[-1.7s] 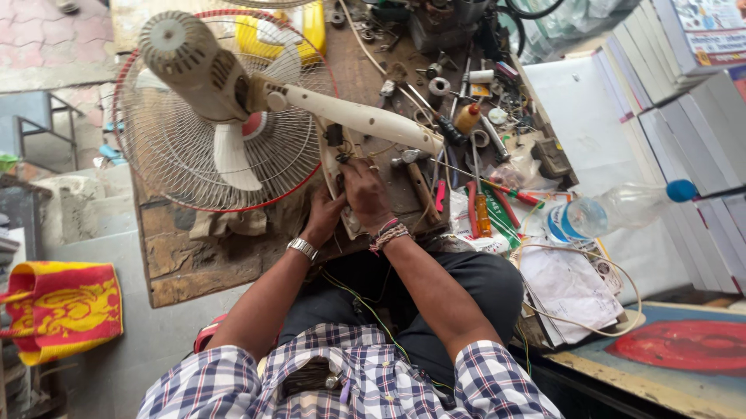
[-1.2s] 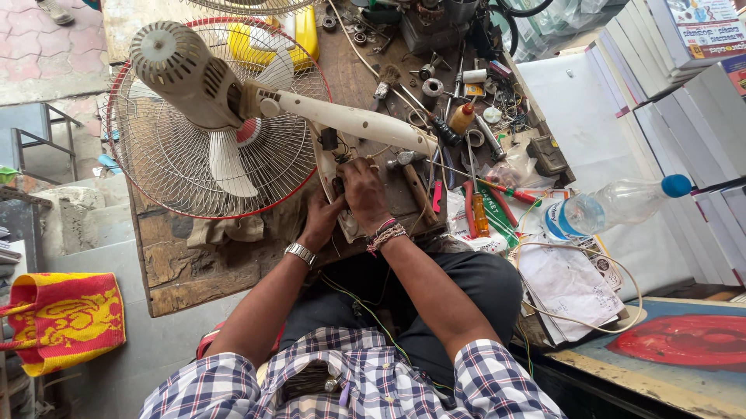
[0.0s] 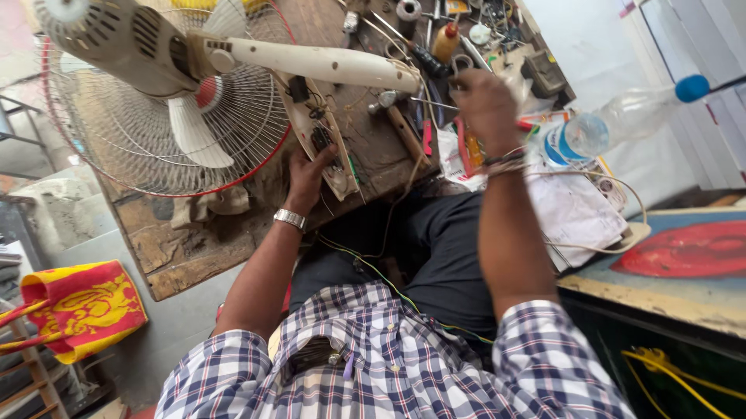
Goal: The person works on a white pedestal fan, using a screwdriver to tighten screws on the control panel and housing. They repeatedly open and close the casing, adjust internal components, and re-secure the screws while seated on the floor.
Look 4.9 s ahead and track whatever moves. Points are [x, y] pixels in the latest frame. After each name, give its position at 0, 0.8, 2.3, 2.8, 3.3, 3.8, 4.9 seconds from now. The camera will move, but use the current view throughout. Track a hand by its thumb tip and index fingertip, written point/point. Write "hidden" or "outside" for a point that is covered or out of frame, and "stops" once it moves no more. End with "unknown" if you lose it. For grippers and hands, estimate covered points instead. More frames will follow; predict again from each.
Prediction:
white fan control panel casing: [319, 134] [337, 133] [339, 121] [338, 116] [336, 113] [329, 110] [326, 109]
orange-handled screwdriver: [472, 142] [514, 101] [391, 84] [376, 73] [351, 58] [324, 32] [305, 24]
left hand: [335, 147]/[331, 138] [352, 143]/[345, 131] [354, 132]/[347, 117] [354, 127]/[347, 115] [351, 125]/[343, 112] [345, 121]/[338, 109] [343, 118]/[335, 106]
right hand: [452, 92]/[451, 82] [541, 73]/[556, 59] [411, 97]/[439, 61] [400, 94]/[421, 61] [380, 88]/[404, 46] [371, 78]/[385, 30] [363, 75]/[383, 30]

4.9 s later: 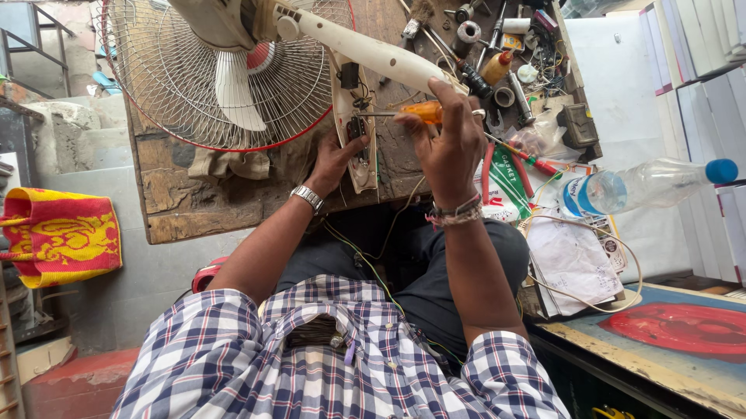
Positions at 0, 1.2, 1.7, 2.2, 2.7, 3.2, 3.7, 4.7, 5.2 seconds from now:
white fan control panel casing: [354, 127] [350, 121] [351, 118] [350, 116] [350, 115] [348, 110] [346, 104] stops
orange-handled screwdriver: [415, 113] [409, 99] [406, 94] [406, 92] [405, 92] [407, 85] [437, 118] [420, 146] [404, 156]
left hand: [369, 139]/[364, 125] [364, 135]/[361, 121] [364, 132]/[360, 118] [364, 130]/[360, 117] [363, 127]/[360, 115] [361, 125]/[358, 112] [357, 137]/[342, 124] [362, 147]/[352, 132] [361, 147]/[351, 131]
right hand: [404, 112]/[435, 80] [399, 107]/[423, 70] [401, 99]/[420, 63] [398, 92]/[423, 55] [396, 94]/[424, 57] [401, 90]/[430, 51] [433, 126]/[474, 93] [418, 157]/[451, 122] [402, 167]/[415, 147]

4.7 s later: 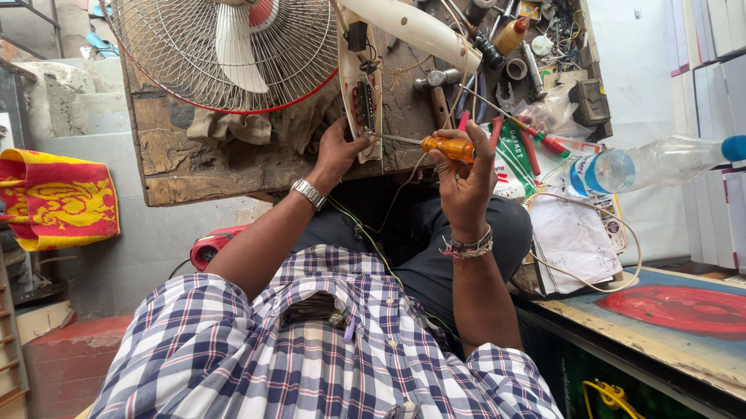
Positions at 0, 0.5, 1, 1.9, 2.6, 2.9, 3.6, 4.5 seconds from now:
orange-handled screwdriver: [436, 145] [420, 156] [437, 141] [437, 136] [438, 134] [436, 133] [441, 131] [440, 128]
left hand: [373, 139]/[363, 123] [371, 138]/[361, 122] [376, 135]/[366, 120] [375, 132]/[369, 114] [379, 133]/[366, 109] [378, 131]/[365, 108] [381, 130]/[359, 103] [379, 130]/[362, 97]
right hand: [432, 156]/[470, 123] [416, 167]/[432, 149] [432, 149]/[462, 124] [431, 145]/[457, 118] [438, 145]/[456, 121] [435, 146]/[452, 120] [437, 141]/[458, 117] [439, 134]/[467, 112]

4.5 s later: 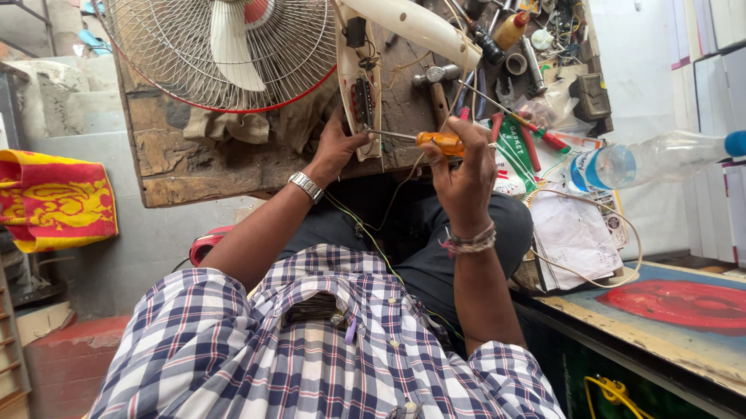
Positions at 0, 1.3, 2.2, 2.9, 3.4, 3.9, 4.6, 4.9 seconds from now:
white fan with red-rimmed wire guard: [260, 10] [260, 10] [260, 10] [260, 10] [260, 10] [260, 10] outside outside
orange-handled screwdriver: [429, 140] [432, 126] [431, 133] [428, 126] [581, 115] [538, 94] [517, 46] [517, 46]
left hand: [371, 136]/[354, 102] [372, 137]/[361, 106] [374, 139]/[362, 105] [372, 136]/[359, 103] [368, 132]/[353, 108] [367, 125]/[350, 109] [338, 90]/[364, 96] [342, 76]/[356, 80]
right hand: [428, 145]/[455, 123] [424, 140]/[444, 113] [422, 139]/[442, 118] [419, 142]/[439, 120] [543, 122]/[602, 105] [524, 107]/[535, 96] [446, 60]/[476, 27] [446, 61]/[482, 29]

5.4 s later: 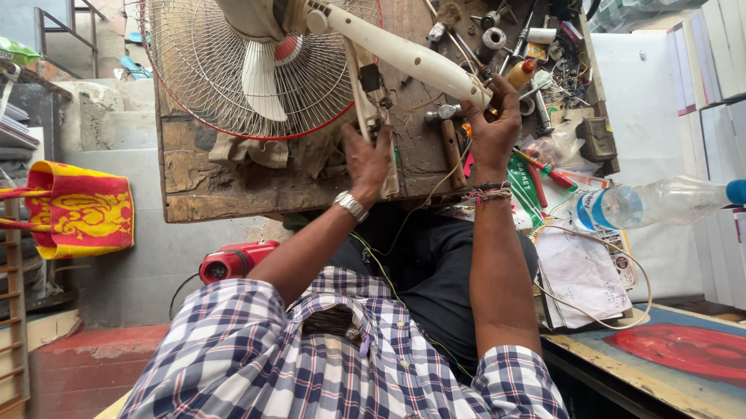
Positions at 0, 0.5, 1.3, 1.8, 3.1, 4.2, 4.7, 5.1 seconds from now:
white fan with red-rimmed wire guard: [291, 34] [289, 30] [272, 43] [270, 37] [271, 43] [282, 51] [280, 47] [283, 42]
white fan control panel casing: [373, 122] [389, 120] [374, 132] [379, 113] [384, 122] [391, 130] [391, 127] [394, 116]
left hand: [389, 123]/[349, 118] [400, 111]/[370, 113] [332, 114]/[373, 98] [332, 73]/[366, 63] [336, 85]/[369, 73] [319, 72]/[365, 63] [320, 67]/[362, 60] [330, 58]/[353, 56]
right hand: [461, 99]/[494, 76] [460, 100]/[498, 71] [422, 140]/[442, 103] [422, 136]/[440, 102] [426, 143]/[443, 110] [426, 156]/[444, 118] [431, 154]/[445, 118] [441, 136]/[452, 109]

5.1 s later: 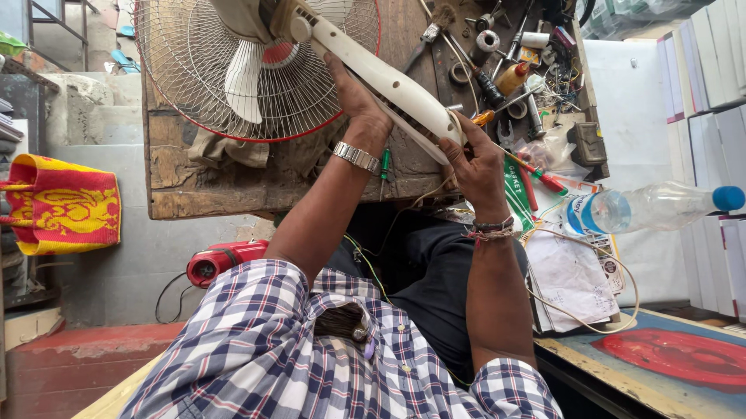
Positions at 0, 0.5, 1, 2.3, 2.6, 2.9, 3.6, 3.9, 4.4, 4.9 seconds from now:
white fan with red-rimmed wire guard: [283, 43] [283, 44] [285, 42] [286, 43] [286, 44] [285, 43] [283, 45] [283, 48] [281, 51] [277, 57]
white fan control panel casing: [394, 119] [394, 119] [395, 119] [396, 117] [395, 121] [395, 120] [392, 121] [393, 124] [392, 134] [390, 142]
left hand: [331, 59]/[353, 57] [329, 60]/[356, 55] [330, 59]/[351, 55] [328, 62]/[356, 60] [326, 67]/[354, 62] [328, 62]/[354, 61] [322, 57]/[353, 52] [325, 65]/[355, 63] [318, 63]/[349, 59] [347, 60]/[362, 59]
right hand: [440, 140]/[452, 113] [440, 142]/[451, 113] [440, 143]/[453, 112] [443, 139]/[458, 111] [444, 140]/[458, 112] [444, 142]/[457, 114] [439, 150]/[452, 120] [440, 152]/[453, 121] [431, 177]/[448, 133] [435, 188]/[447, 143]

